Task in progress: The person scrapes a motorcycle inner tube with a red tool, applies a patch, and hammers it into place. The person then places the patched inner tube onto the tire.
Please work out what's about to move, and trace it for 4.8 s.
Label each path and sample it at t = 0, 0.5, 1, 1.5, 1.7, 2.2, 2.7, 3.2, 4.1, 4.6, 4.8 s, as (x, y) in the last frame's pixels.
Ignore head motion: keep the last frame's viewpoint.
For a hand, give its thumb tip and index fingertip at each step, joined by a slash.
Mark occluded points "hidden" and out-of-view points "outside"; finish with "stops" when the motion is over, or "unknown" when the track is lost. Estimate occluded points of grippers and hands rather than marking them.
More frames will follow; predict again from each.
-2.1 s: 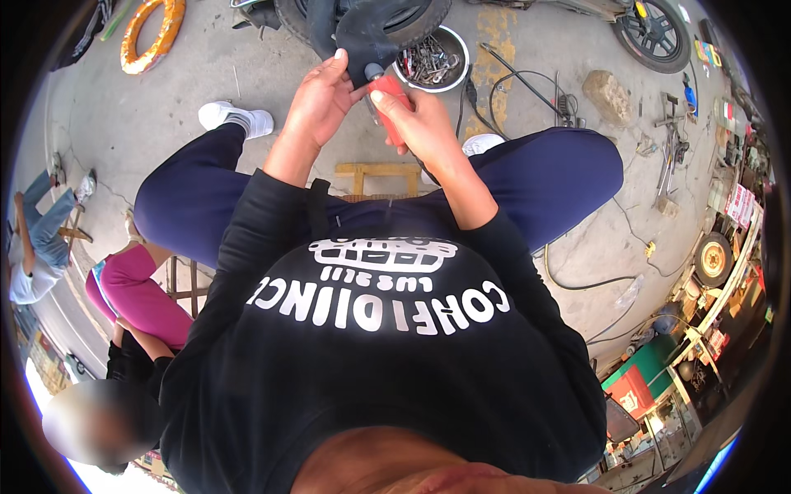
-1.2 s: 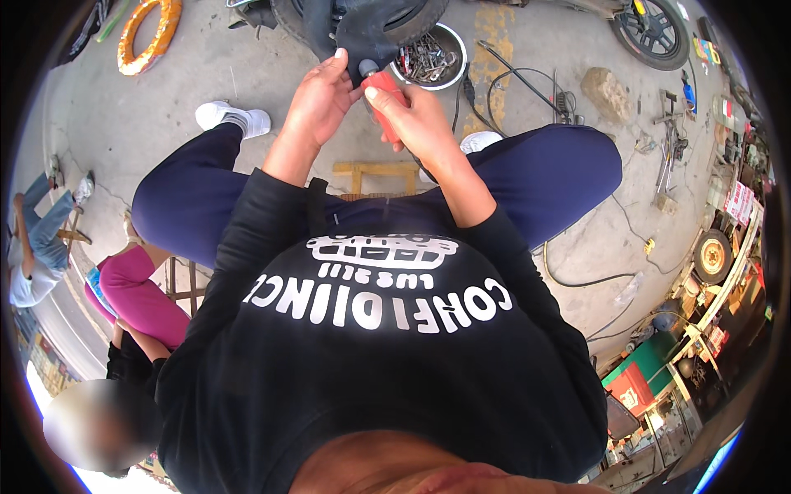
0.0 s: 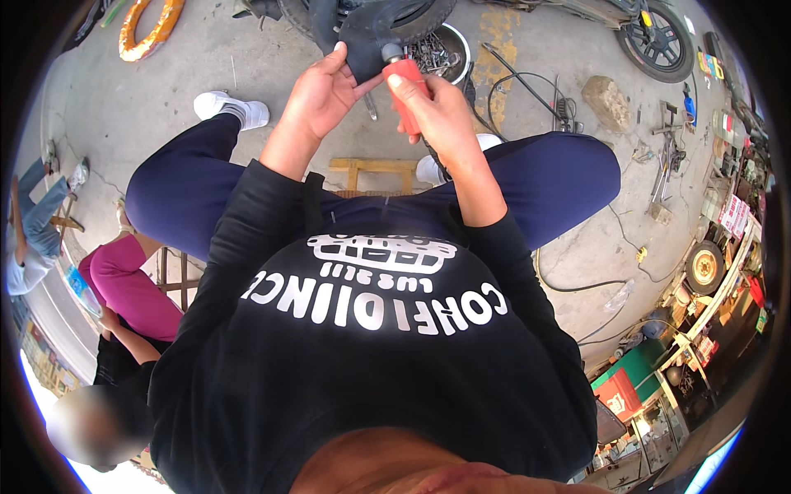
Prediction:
red rotary grinding tool: (407, 88) (396, 81) (391, 84) (424, 77) (398, 104) (384, 100) (400, 91) stops
right hand: (393, 77)/(399, 93) (380, 75)/(386, 89) (376, 74)/(385, 94) (416, 60)/(412, 77) (387, 91)/(390, 108) (371, 89)/(379, 106) (386, 78)/(390, 92) (375, 84)/(389, 100) stops

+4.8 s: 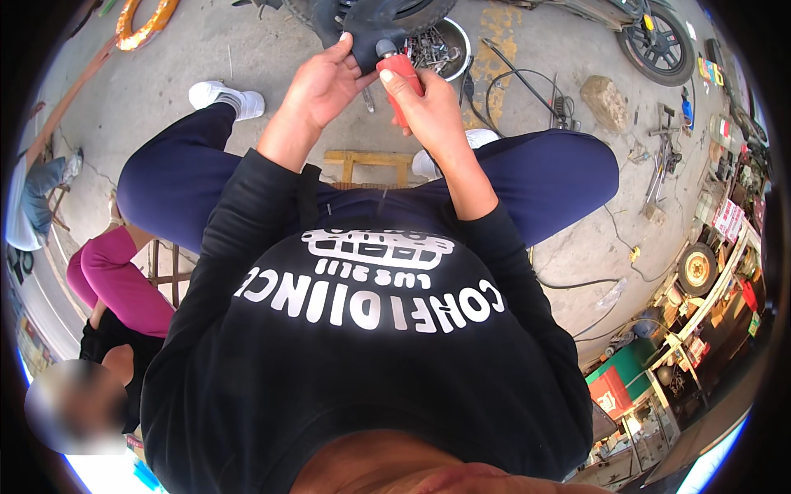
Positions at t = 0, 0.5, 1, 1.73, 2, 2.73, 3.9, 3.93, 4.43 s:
red rotary grinding tool: (399, 84) (402, 77) (393, 85) (391, 76) (396, 73) (399, 70) (415, 93) (409, 98) (387, 80)
right hand: (380, 77)/(393, 91) (386, 67)/(397, 81) (375, 83)/(392, 92) (376, 73)/(395, 83) (380, 68)/(395, 88) (379, 67)/(397, 78) (408, 77)/(405, 94) (402, 80)/(400, 97) (379, 70)/(382, 95)

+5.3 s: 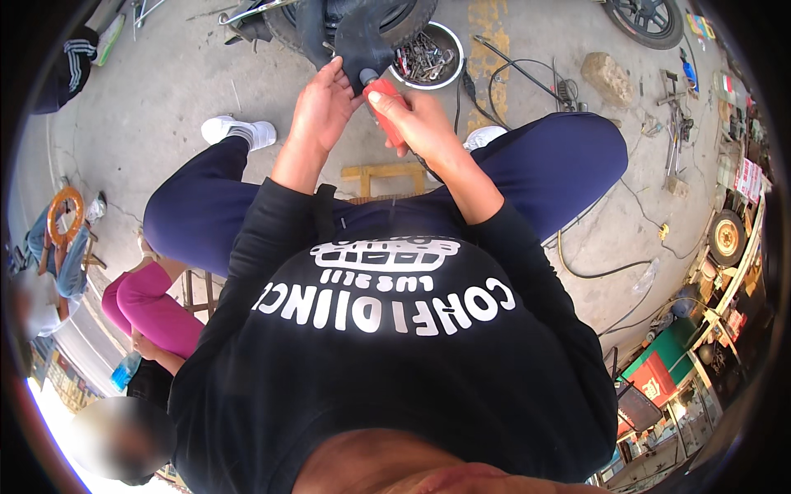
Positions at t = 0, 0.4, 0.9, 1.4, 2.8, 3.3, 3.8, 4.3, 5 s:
red rotary grinding tool: (386, 106) (386, 89) (388, 103) (389, 106) (381, 95) (381, 97) (387, 95) (395, 101) (390, 105)

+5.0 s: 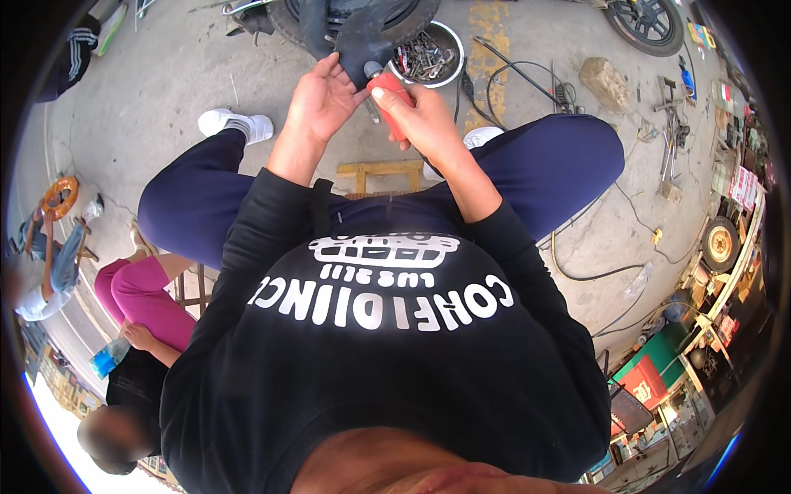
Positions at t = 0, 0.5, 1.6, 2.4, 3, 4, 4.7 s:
red rotary grinding tool: (391, 103) (386, 94) (443, 58) (388, 89) (678, 118) (509, 203) hidden
black rubber inner tube: (362, 43) (365, 40) (360, 48) (362, 35) (346, 40) (340, 35) (340, 32)
left hand: (333, 55)/(359, 50) (335, 53)/(361, 50) (329, 51)/(357, 47) (333, 50)/(361, 49) (315, 44)/(340, 40) (310, 42)/(335, 36) (306, 39)/(325, 33)
right hand: (375, 92)/(386, 107) (372, 85)/(383, 101) (440, 38)/(429, 57) (381, 73)/(388, 91) (710, 128)/(696, 108) (513, 196)/(511, 206) (442, 64)/(426, 60)

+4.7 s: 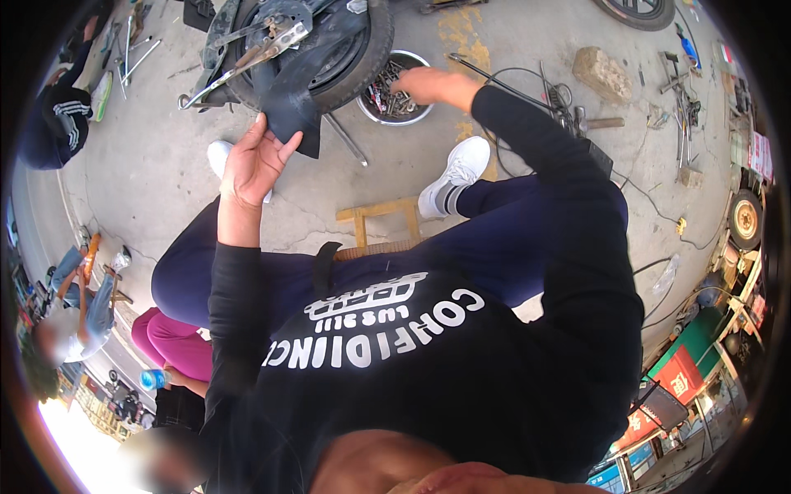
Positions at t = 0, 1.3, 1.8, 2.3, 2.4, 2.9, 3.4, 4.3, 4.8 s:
black rubber inner tube: (289, 101) (303, 113) (303, 121) (303, 122) (302, 123) (292, 108) (292, 110) (303, 118) (302, 120)
red and white glue tube: hidden (321, 81) (309, 95) (310, 94) (310, 95) (317, 100) (314, 103) (303, 99) (307, 97)
small white glue cap: hidden (291, 105) (284, 118) (277, 118) (277, 118) (264, 116) (268, 117) (280, 115) (278, 116)
left hand: (259, 119)/(276, 107) (283, 118)/(293, 107) (271, 114)/(292, 123) (273, 114)/(286, 111) (266, 114)/(284, 110) (251, 117)/(274, 107) (254, 116)/(278, 108) (266, 112)/(288, 109) (261, 113)/(287, 110)
right hand: (415, 95)/(399, 93) (331, 58)/(330, 65) (313, 79)/(308, 84) (322, 75)/(315, 81) (324, 75)/(316, 81) (320, 80)/(320, 83) (311, 90)/(311, 87) (310, 81)/(309, 84) (321, 74)/(321, 92)

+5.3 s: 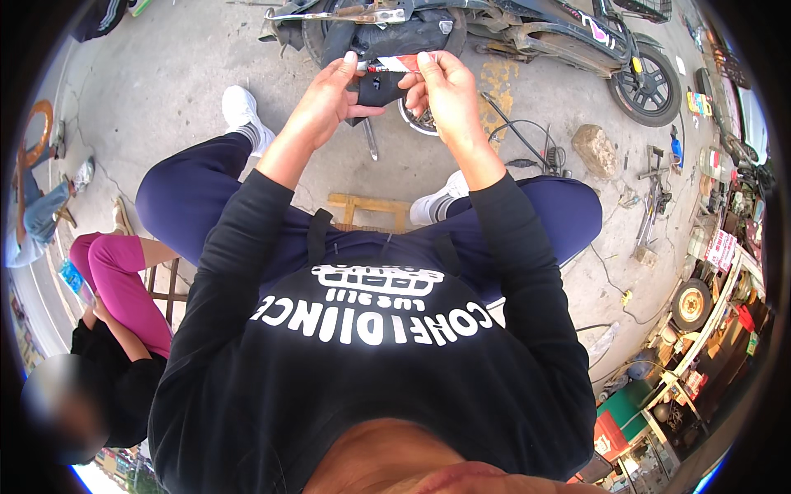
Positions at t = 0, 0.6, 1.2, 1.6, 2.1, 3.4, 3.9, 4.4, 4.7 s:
black rubber inner tube: (381, 80) (371, 73) (384, 64) (377, 61) (391, 66) stops
red and white glue tube: (400, 64) (457, 71) (448, 81) (440, 90) stops
small white glue cap: (362, 67) (430, 66) hidden hidden hidden hidden hidden hidden hidden
left hand: (355, 58)/(368, 65) (345, 60)/(358, 70) (355, 64)/(375, 66) (346, 59)/(370, 60) (360, 67)/(384, 68) stops
right hand: (425, 53)/(413, 67) (476, 64)/(463, 75) (436, 82)/(415, 110) (377, 153)/(399, 156) (384, 119)/(399, 119) (383, 120)/(398, 124) (379, 123)/(393, 125) (376, 126)/(389, 124) (376, 120)/(391, 117)

